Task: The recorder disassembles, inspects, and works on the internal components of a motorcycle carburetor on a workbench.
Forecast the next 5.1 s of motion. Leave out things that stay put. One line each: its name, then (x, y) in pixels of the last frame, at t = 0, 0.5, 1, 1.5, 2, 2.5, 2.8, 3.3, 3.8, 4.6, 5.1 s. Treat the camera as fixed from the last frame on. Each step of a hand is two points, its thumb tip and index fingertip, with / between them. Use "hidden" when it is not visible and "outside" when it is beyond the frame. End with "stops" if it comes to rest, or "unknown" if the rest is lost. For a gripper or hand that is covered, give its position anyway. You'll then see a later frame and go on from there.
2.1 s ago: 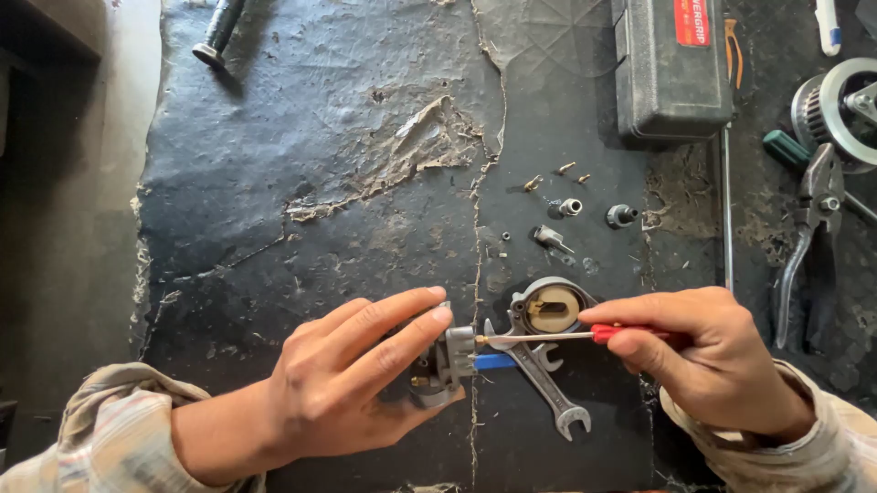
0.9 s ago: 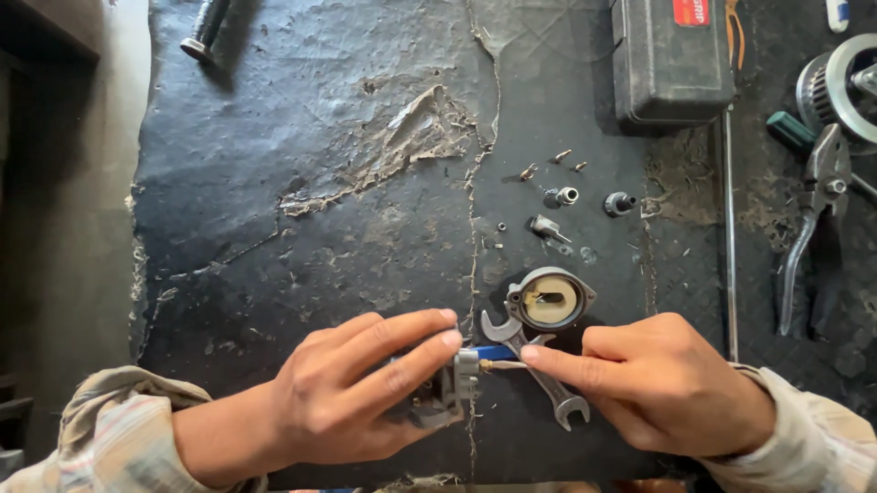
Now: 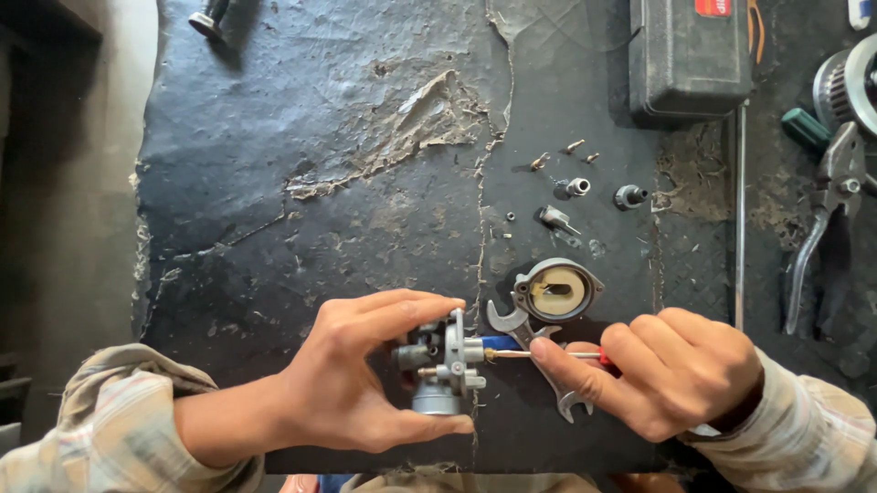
red-handled screwdriver: (603, 356) (609, 350) (601, 329) (603, 332) (604, 331) (606, 336) (606, 339) (605, 340) (608, 346) (608, 340) (607, 337)
right hand: (584, 331)/(538, 328) (628, 345)/(596, 311) (606, 346)/(609, 315) (620, 330)/(604, 308) (605, 344)/(610, 312) (614, 345)/(616, 310) (602, 354)/(618, 324) (614, 345)/(614, 313) (601, 360)/(617, 325) (601, 368)/(618, 309) (614, 351)/(627, 307)

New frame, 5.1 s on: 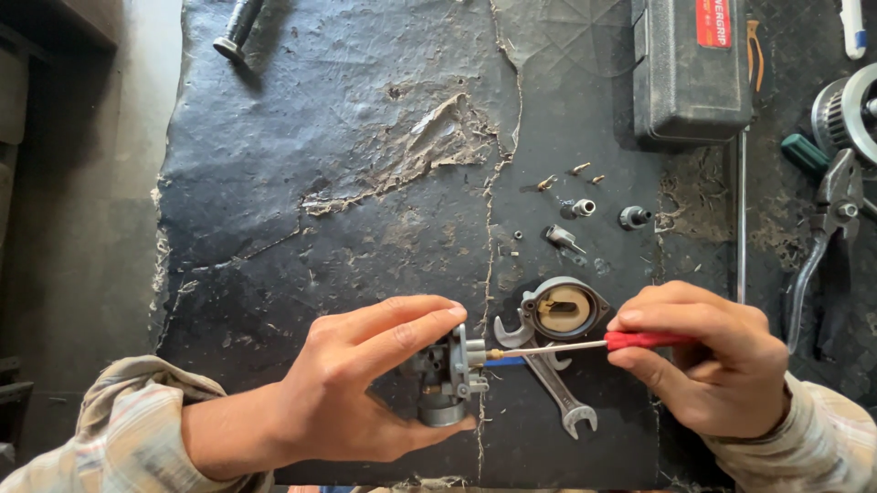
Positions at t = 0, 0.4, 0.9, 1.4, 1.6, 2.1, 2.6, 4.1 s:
grey metal carburetor body: (447, 374) (447, 373) (447, 374) (446, 371) (445, 371) (447, 376) (480, 417) (473, 406)
red-handled screwdriver: (610, 341) (608, 346) (612, 343) (607, 344) (606, 346) (656, 312) (567, 396) (560, 379)
threaded brass jet: (495, 355) (495, 355) (496, 355) (493, 351) (492, 350) (496, 358) hidden (516, 386)
left hand: (464, 415)/(462, 312) (464, 417)/(464, 315) (464, 417)/(464, 315) (462, 414)/(462, 314) (462, 414)/(461, 313) (464, 421)/(463, 316) (483, 452)/(498, 358) (480, 448)/(491, 351)
right hand: (616, 355)/(629, 312) (629, 354)/(615, 308) (610, 361)/(620, 316) (606, 364)/(611, 309) (627, 338)/(604, 308) (628, 323)/(636, 307) (529, 404)/(532, 390) (522, 399)/(525, 382)

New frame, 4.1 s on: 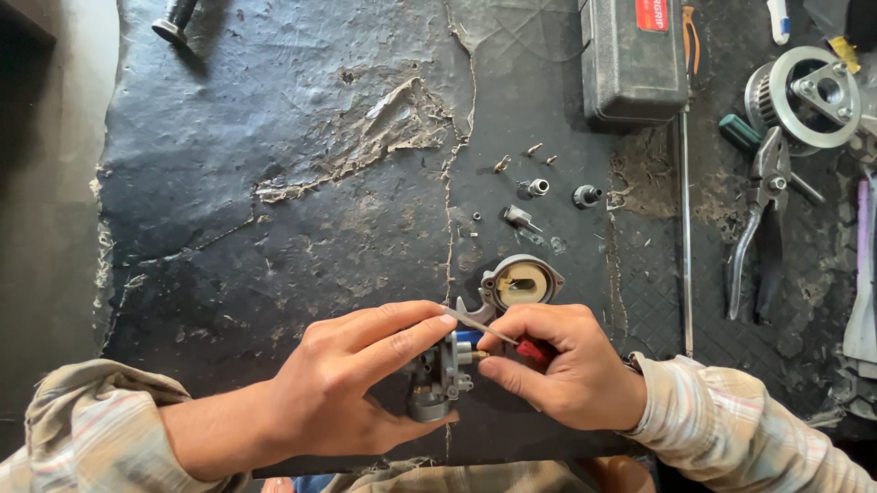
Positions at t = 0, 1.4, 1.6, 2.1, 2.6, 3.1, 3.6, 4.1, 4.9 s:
grey metal carburetor body: (436, 374) (427, 348) (414, 323) (403, 307) (409, 327) (411, 342) (411, 333) (395, 293) (407, 331)
red-handled screwdriver: (522, 346) (593, 261) (597, 259) (564, 297) (505, 348) (527, 387) (512, 355) (511, 346) (497, 356)
threaded brass jet: (480, 355) (545, 252) (545, 254) stops
thin brass tube: hidden hidden hidden hidden hidden hidden hidden (412, 253) (443, 322)
left hand: (444, 415)/(451, 319) (438, 385)/(434, 291) (432, 370)/(417, 266) (414, 369)/(399, 255) (415, 368)/(397, 278) (413, 385)/(401, 293) (418, 392)/(392, 284) (351, 262)/(405, 285) (398, 353)/(422, 296)
right hand: (486, 367)/(489, 351) (563, 259)/(568, 243) (565, 255)/(573, 241) (559, 302)/(563, 287) (525, 354)/(510, 332) (540, 373)/(537, 366) (529, 357)/(520, 339) (520, 352)/(505, 331) (514, 366)/(496, 341)

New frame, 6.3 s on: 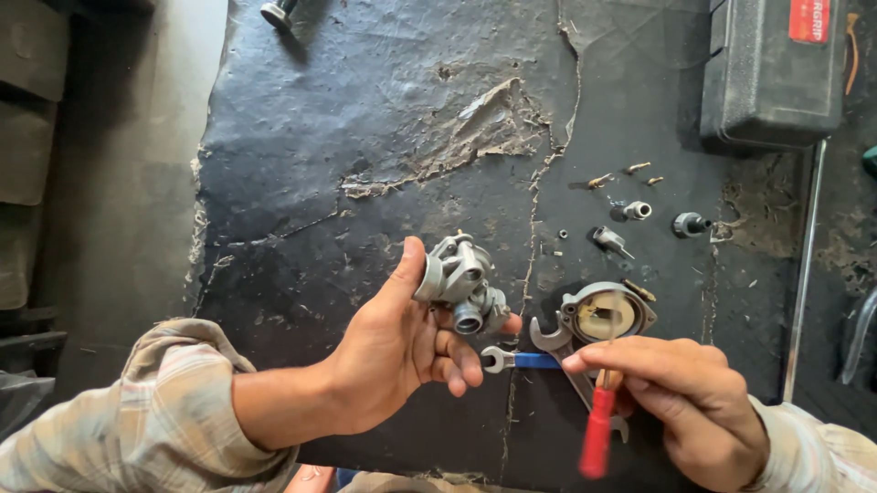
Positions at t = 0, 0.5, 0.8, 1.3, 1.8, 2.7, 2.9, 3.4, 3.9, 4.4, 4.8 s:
grey metal carburetor body: (459, 282) (477, 297) (502, 331) (503, 344) (479, 310) (474, 312) (475, 325) stops
red-handled screwdriver: (603, 397) (674, 408) (677, 372) (643, 427) (528, 426) (542, 454) stops
steel open-ended wrench: (578, 379) (578, 379) (578, 379) (578, 379) (578, 379) (584, 395) (667, 385) (605, 375) (628, 375) (623, 372) (635, 366)
thin brass tube: hidden (483, 251) (502, 288) (543, 364) (519, 323) (513, 318) (514, 323) (517, 335) (520, 348) stops
left hand: (407, 238)/(492, 293) (437, 255)/(500, 308) (515, 397)/(489, 280) (511, 388)/(494, 294) (494, 354)/(461, 264) (492, 368)/(462, 273) (493, 384)/(471, 280) (493, 400)/(475, 296) (496, 398)/(475, 294) stops
right hand: (633, 376)/(593, 357) (627, 377)/(635, 361) (644, 369)/(636, 329) (609, 424)/(614, 407) (549, 478)/(539, 436) (598, 402)/(611, 391) (654, 374)/(657, 362) (611, 387)/(612, 365) (635, 373)/(633, 357) (632, 373)/(628, 357) (640, 365)/(636, 349)

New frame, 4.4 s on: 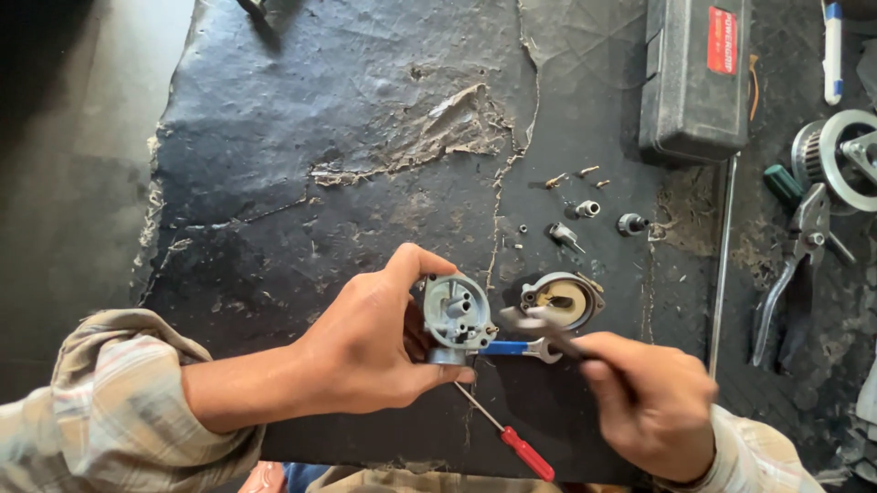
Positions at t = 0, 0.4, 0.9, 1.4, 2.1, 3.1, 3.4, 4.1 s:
grey metal carburetor body: (456, 316) (453, 313) (453, 315) (427, 265) (439, 249) (422, 285) stops
steel open-ended wrench: (578, 353) (587, 348) (574, 350) (566, 346) (535, 387) stops
thin brass tube: (491, 330) (487, 327) (465, 342) (444, 358) (444, 358) (534, 358) (555, 354) (535, 350)
left hand: (466, 376)/(447, 278) (466, 375)/(443, 274) (466, 375)/(445, 278) (444, 286)/(417, 240) (443, 262)/(411, 230) (458, 351)/(431, 256) (519, 368)/(496, 352) (508, 371)/(505, 346)
right hand: (588, 353)/(585, 338) (594, 345)/(592, 330) (580, 349)/(576, 337) (576, 346)/(574, 336) (521, 374)/(512, 360) (550, 357)/(563, 346) (562, 360)/(582, 345) (550, 365)/(557, 345)

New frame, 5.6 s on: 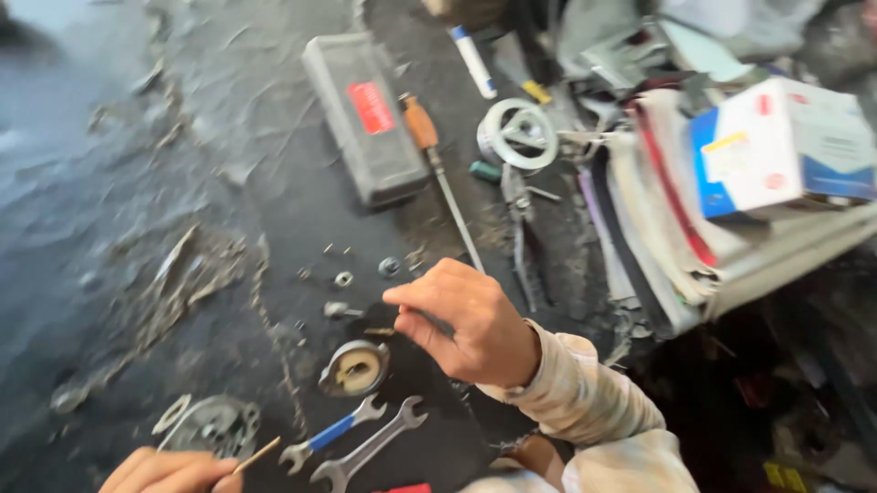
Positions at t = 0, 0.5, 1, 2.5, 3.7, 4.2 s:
thin brass tube: hidden hidden (236, 416) (41, 204) (14, 195) hidden
grey piece of sandpaper: (510, 58) (510, 58) (516, 53) (208, 166) (202, 182) (190, 205)
right hand: (404, 317)/(397, 291) (577, 156)/(579, 143) (528, 51)/(522, 37) (88, 140)/(67, 177) (108, 197)/(81, 181) (88, 217)/(49, 193)

